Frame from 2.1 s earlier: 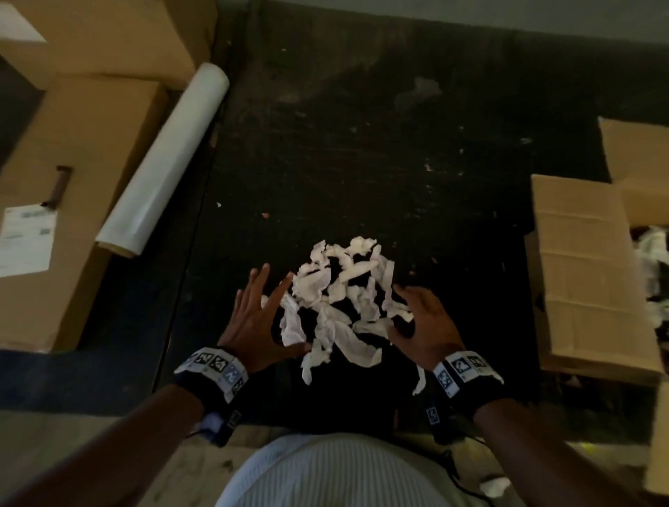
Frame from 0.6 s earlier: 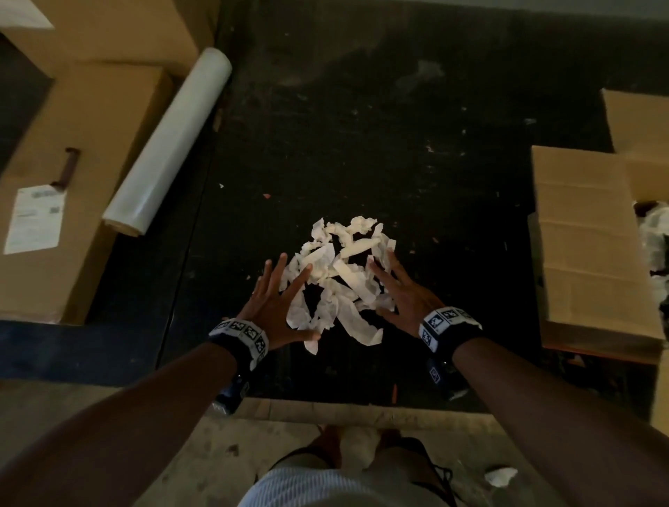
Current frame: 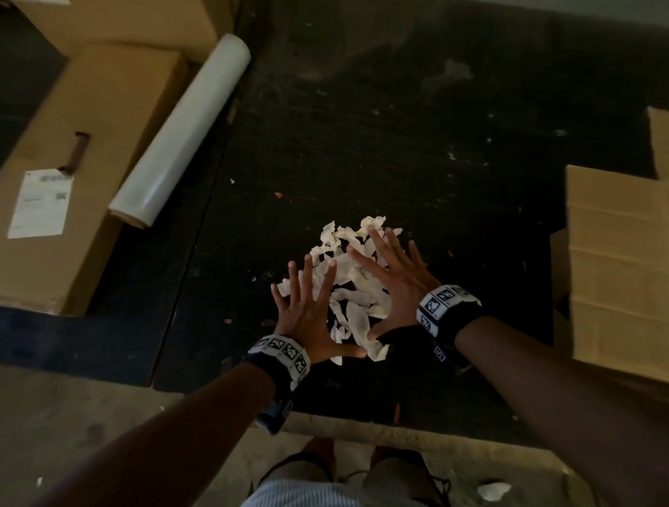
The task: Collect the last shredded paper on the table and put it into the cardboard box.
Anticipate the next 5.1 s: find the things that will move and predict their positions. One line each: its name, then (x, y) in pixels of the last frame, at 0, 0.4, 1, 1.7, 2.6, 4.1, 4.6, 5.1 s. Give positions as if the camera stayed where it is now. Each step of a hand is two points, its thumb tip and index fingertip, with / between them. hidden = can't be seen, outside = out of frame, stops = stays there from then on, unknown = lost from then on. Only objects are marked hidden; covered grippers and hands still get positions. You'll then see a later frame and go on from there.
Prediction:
bunch of white shredded paper: (347, 282) (341, 277) (344, 266) (365, 262) (367, 271) (364, 258) (363, 264) (382, 257)
left hand: (366, 354)/(330, 264) (355, 323)/(333, 253) (321, 300)/(334, 258) (336, 239)/(356, 208) (360, 296)/(368, 224) (353, 277)/(366, 233) (333, 272)/(349, 238) (336, 258)/(354, 220)
right hand: (369, 338)/(353, 248) (339, 306)/(336, 244) (366, 270)/(346, 247) (395, 284)/(389, 256) (366, 334)/(380, 249) (364, 282)/(365, 245) (384, 281)/(372, 255) (430, 277)/(429, 248)

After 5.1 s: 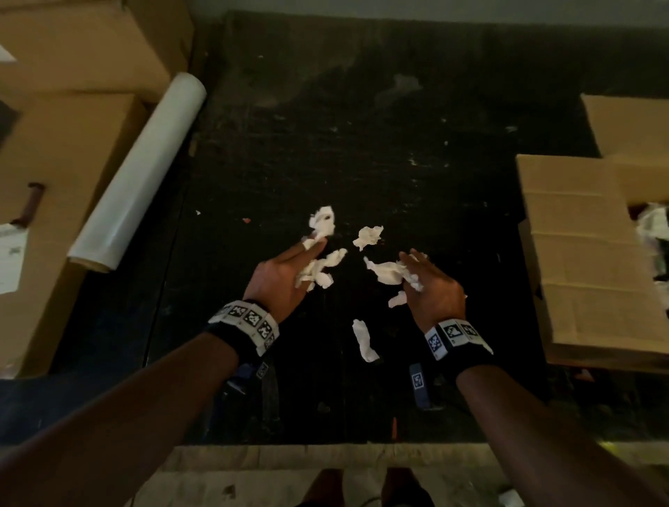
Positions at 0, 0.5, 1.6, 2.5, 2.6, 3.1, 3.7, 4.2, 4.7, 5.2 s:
bunch of white shredded paper: (355, 268) (367, 294) (367, 290) (339, 265) (340, 266) (338, 257) (307, 280) (302, 277) (325, 276) (333, 306)
left hand: (309, 275)/(321, 234) (351, 330)/(360, 294) (351, 324)/(351, 279) (324, 289)/(321, 259) (323, 294)/(323, 262) (311, 287)/(310, 251) (276, 307)/(278, 279) (259, 307)/(266, 270) (299, 303)/(305, 269) (290, 307)/(301, 270)
right hand: (407, 281)/(402, 252) (394, 299)/(402, 273) (408, 293)/(403, 270) (349, 269)/(346, 240) (354, 272)/(347, 243) (376, 248)/(361, 220) (337, 288)/(331, 256) (345, 278)/(336, 249) (364, 276)/(355, 248) (374, 330)/(368, 295)

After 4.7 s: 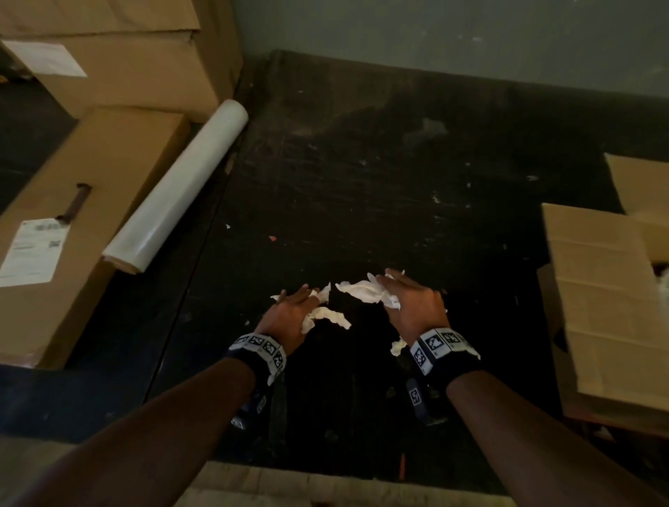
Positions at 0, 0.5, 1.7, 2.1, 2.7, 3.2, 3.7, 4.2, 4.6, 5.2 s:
bunch of white shredded paper: (345, 300) (349, 331) (358, 265) (484, 178) outside outside outside outside outside outside
left hand: (317, 323)/(325, 291) (307, 327)/(321, 292) (313, 284)/(324, 254) (401, 215)/(429, 167) outside outside outside/(654, 296) outside (668, 375)/outside (663, 369)/(616, 289)
right hand: (384, 304)/(377, 275) (388, 360)/(385, 323) (404, 282)/(389, 244) (515, 200)/(510, 141) outside outside outside outside outside outside

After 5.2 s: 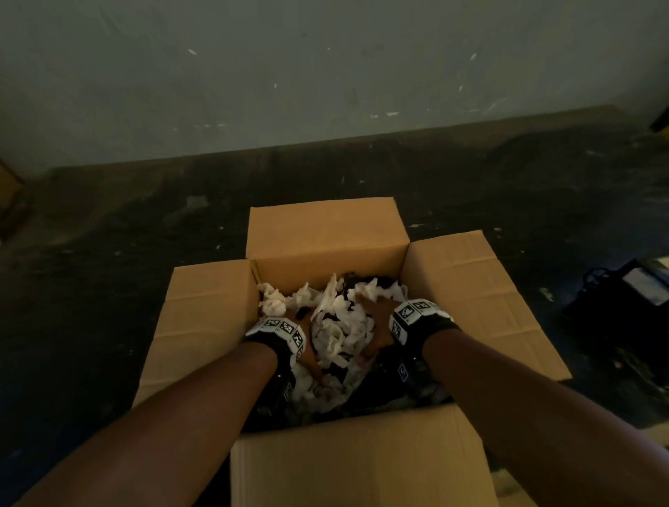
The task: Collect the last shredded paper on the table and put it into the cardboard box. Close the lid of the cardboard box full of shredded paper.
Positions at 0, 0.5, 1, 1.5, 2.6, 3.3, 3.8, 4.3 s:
bunch of white shredded paper: (341, 330) (289, 348) (289, 348) (289, 348) (289, 348) (348, 336) (341, 332) (341, 332)
single white paper scrap: (111, 412) (111, 412) (111, 412) (158, 391) (238, 256) (334, 292) hidden hidden
left hand: (324, 375)/(311, 309) (261, 294)/(263, 260) (139, 351)/(136, 313) (164, 417)/(180, 375) (233, 272)/(244, 244) (332, 382)/(339, 302) (280, 333)/(267, 281) (170, 370)/(139, 318)
right hand: (353, 358)/(353, 283) (271, 303)/(286, 255) (218, 357)/(226, 292) (218, 356)/(221, 296) (272, 290)/(280, 247) (369, 346)/(351, 297) (402, 296)/(413, 247) (520, 332)/(537, 285)

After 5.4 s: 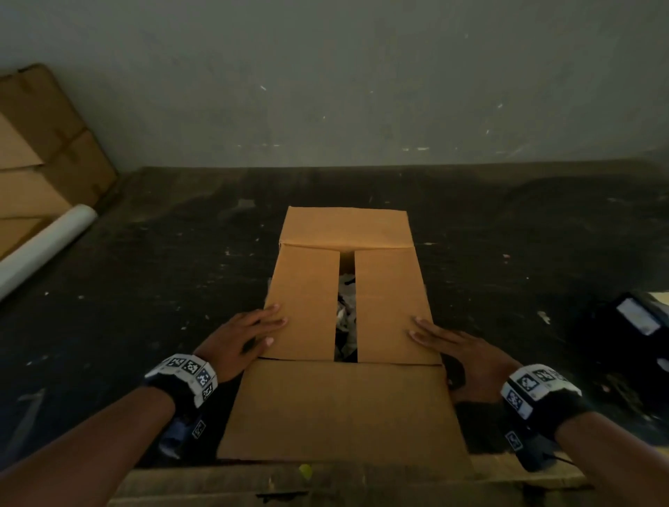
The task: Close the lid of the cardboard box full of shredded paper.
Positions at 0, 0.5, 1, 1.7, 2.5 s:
brown Glodway cardboard box: (346, 322) (345, 317) (350, 307) (351, 305) (325, 331)
left hand: (274, 338)/(288, 319) (233, 297)/(234, 275) (325, 330)/(323, 295) (327, 328)/(287, 269) (280, 345)/(250, 302)
right hand: (442, 399)/(412, 329) (414, 337)/(441, 291) (407, 273)/(425, 246) (401, 250)/(408, 233) (373, 336)/(400, 298)

